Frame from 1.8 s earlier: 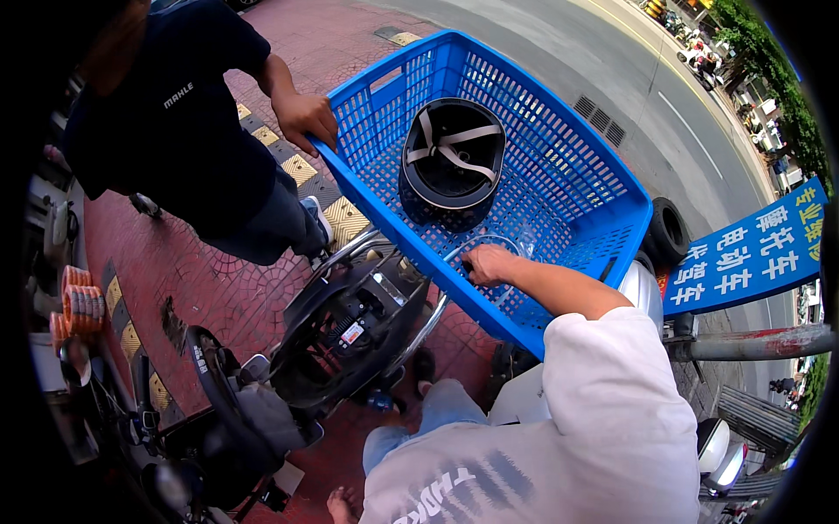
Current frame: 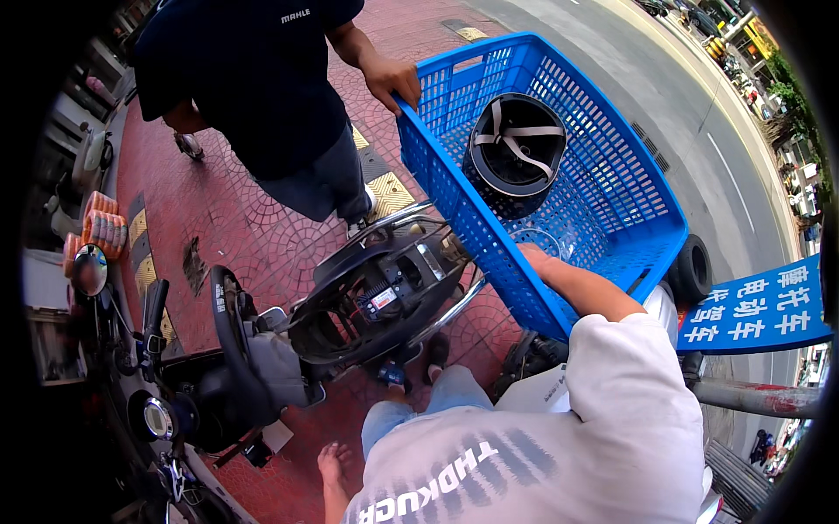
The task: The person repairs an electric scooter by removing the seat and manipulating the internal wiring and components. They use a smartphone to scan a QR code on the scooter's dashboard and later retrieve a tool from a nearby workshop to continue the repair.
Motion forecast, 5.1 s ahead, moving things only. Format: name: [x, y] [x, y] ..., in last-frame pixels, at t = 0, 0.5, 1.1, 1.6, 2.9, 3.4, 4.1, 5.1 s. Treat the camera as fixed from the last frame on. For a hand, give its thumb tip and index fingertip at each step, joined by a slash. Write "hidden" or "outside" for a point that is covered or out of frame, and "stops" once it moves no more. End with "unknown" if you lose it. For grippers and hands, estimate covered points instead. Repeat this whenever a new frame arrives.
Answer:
small black tape roll: hidden [573, 157] [361, 362] [329, 352] [374, 356] [433, 307] [430, 311] [430, 313]
left hand: [333, 447]/[335, 444] [342, 382]/[347, 377] [367, 369]/[374, 360] [304, 443]/[312, 444] [364, 356]/[369, 356] [369, 314]/[369, 317] [369, 313]/[369, 320] [371, 314]/[362, 297]
right hand: [498, 270]/[499, 265] [567, 162]/[571, 158] [362, 357]/[367, 348] [331, 363]/[334, 351] [370, 350]/[365, 343] [428, 307]/[432, 298] stops

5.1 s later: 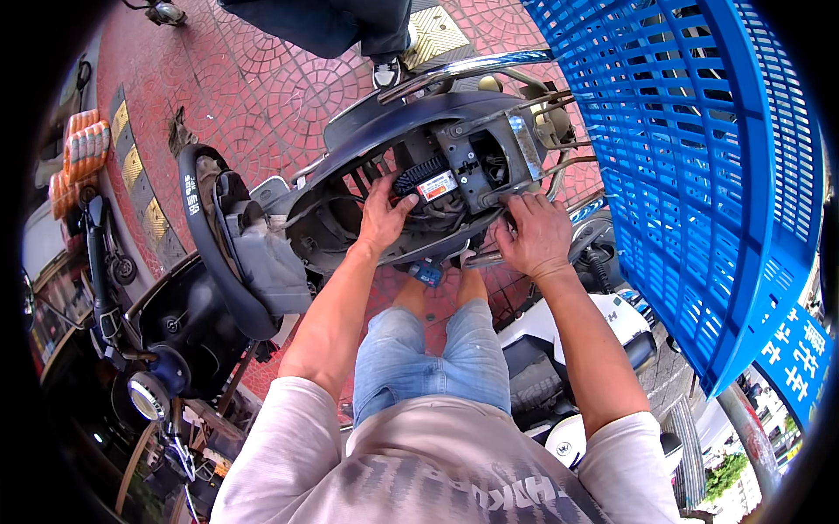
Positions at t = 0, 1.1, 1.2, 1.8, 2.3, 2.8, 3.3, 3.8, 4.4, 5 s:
black finned converter box with label: [431, 182] [435, 183] [435, 183] [434, 182] [440, 176] [453, 177] [445, 175] [450, 174] [451, 166] [460, 169]
thick black power cable: [328, 199] [328, 199] [328, 199] [328, 199] [328, 199] [328, 199] [328, 199] [328, 199] [328, 199] [353, 190]
small black tape roll: [509, 224] [514, 222] [514, 221] [512, 222] [520, 224] [525, 220] [520, 224] [516, 223] [517, 217] [527, 212]
left hand: [411, 199]/[399, 172] [426, 210]/[412, 176] [426, 209]/[414, 175] [416, 201]/[406, 184] [427, 190]/[410, 170] [440, 190]/[418, 164] [430, 194]/[408, 183] [442, 185]/[430, 184] [449, 174]/[442, 172] [285, 226]/[285, 211]

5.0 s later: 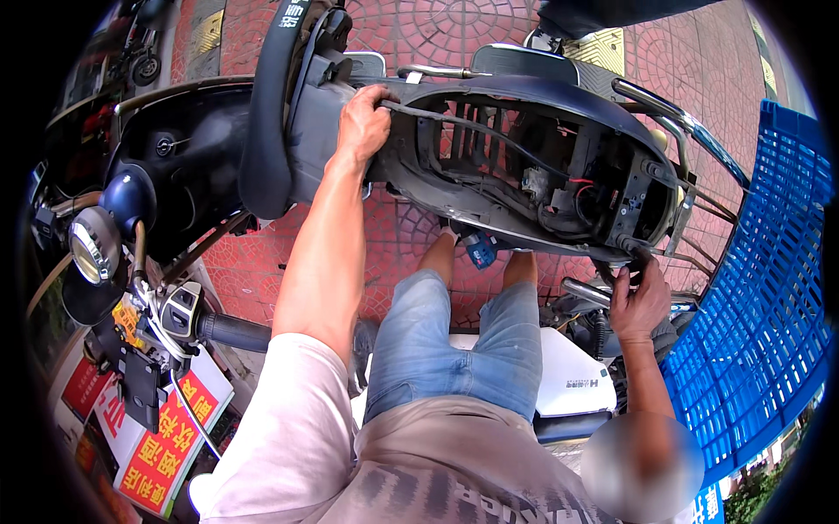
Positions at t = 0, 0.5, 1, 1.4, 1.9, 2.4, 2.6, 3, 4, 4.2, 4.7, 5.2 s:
black finned converter box with label: [603, 193] [603, 193] [611, 199] [617, 204] [617, 208] [626, 202] stops
dusty grey circuit breaker: [535, 182] [535, 182] [535, 182] [535, 182] [535, 182] [535, 182] [535, 182] [535, 182] [529, 199] [533, 198] [560, 201] [555, 210]
thick black power cable: [478, 126] [478, 126] [473, 129] [473, 129] [473, 129] [473, 129] [487, 132] [496, 114] stops
left hand: [381, 109]/[391, 94] [390, 113]/[391, 101] [579, 200]/[583, 176] [582, 211]/[575, 192] [588, 212]/[583, 193] [583, 159]/[567, 141] [560, 187]/[548, 179] [521, 152]/[517, 158] [516, 182]/[520, 175] [520, 180]/[521, 176] [549, 199]/[536, 182] [555, 183]/[543, 189]

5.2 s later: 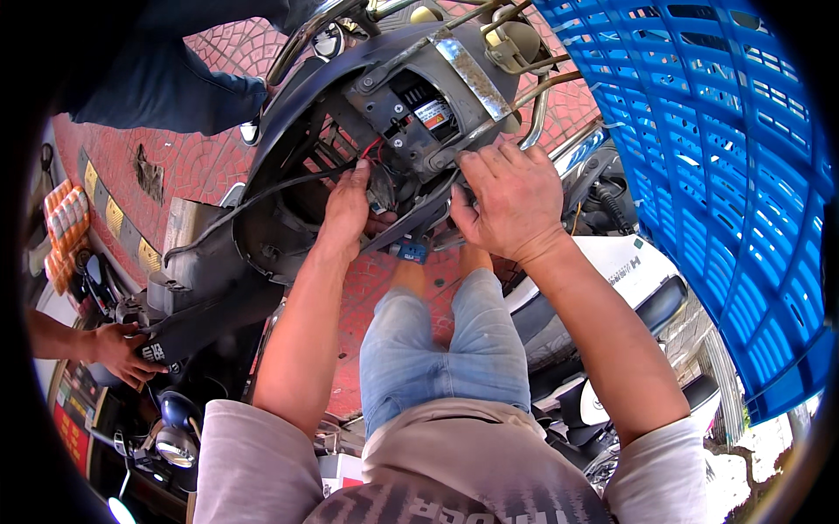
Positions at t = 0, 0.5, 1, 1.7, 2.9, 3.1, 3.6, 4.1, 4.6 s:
dusty grey circuit breaker: [380, 191] [381, 192] [390, 182] [386, 177] [373, 168] [369, 167] [367, 166] [362, 192] [303, 202]
left hand: [367, 167]/[377, 175] [353, 171]/[377, 179] [370, 152]/[383, 171] [368, 149]/[378, 170] [385, 188]/[386, 202] [383, 186]/[385, 201] [380, 176]/[382, 189] [369, 196]/[371, 201] [348, 200]/[357, 189]

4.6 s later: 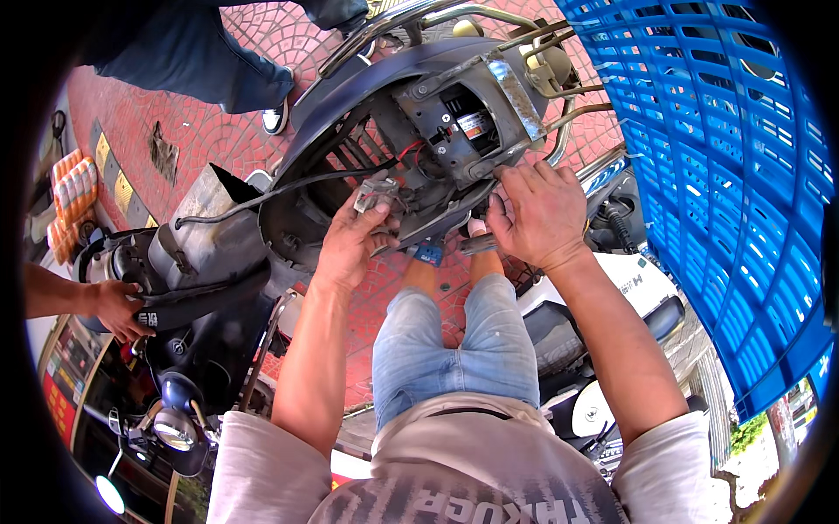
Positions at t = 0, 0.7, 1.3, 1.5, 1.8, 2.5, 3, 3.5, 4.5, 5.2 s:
dusty grey circuit breaker: [376, 196] [413, 175] [407, 173] [408, 158] [419, 154] [426, 172] [444, 183] [448, 172] [433, 163] [424, 180]
left hand: [381, 199]/[389, 189] [398, 184]/[419, 178] [393, 156]/[417, 159] [391, 159]/[416, 163] [410, 170]/[418, 163] [394, 175]/[409, 165] [420, 185]/[433, 180] [414, 188]/[428, 173] [443, 211]/[456, 198] [457, 246]/[457, 230]
right hand: [498, 199]/[505, 178] [508, 192]/[515, 171] [416, 185]/[384, 142] [405, 165]/[393, 122] [405, 161]/[400, 122] [419, 180]/[403, 162] [438, 182]/[423, 175] [429, 166]/[427, 149] [422, 159]/[404, 139] [422, 178]/[412, 160]

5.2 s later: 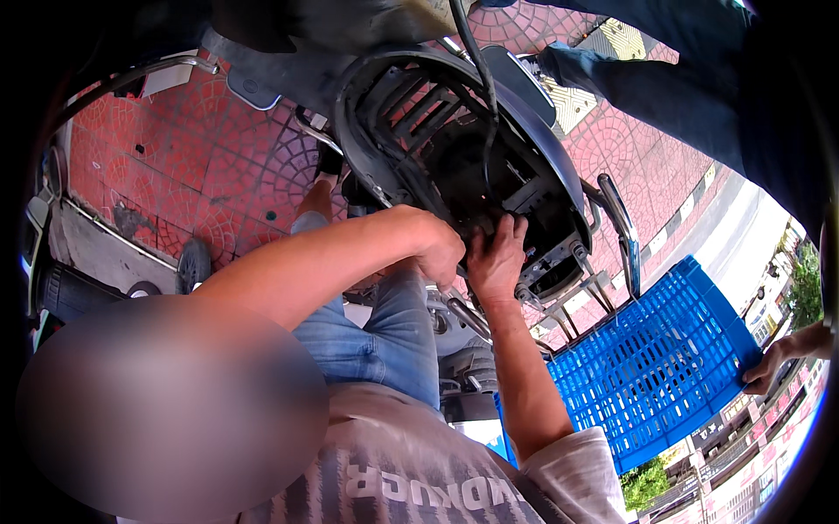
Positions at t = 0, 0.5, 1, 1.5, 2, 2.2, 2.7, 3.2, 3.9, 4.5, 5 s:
left hand: [440, 289]/[436, 269] [464, 219]/[459, 229] [467, 225]/[461, 232] [449, 233]/[451, 237] [448, 232]/[444, 233] [450, 220]/[447, 231] [457, 228]/[456, 229] [463, 234]/[459, 225] [463, 249]/[459, 229] [457, 248]/[456, 225] [459, 223]/[458, 223]
right hand: [480, 229]/[497, 218] [483, 227]/[496, 217] [486, 238]/[511, 222] [488, 242]/[519, 226] [483, 243]/[513, 226] [481, 243]/[509, 226] [479, 234]/[504, 223] [479, 237]/[509, 225] [478, 237]/[507, 223] [481, 259]/[503, 223] [477, 257]/[499, 219]

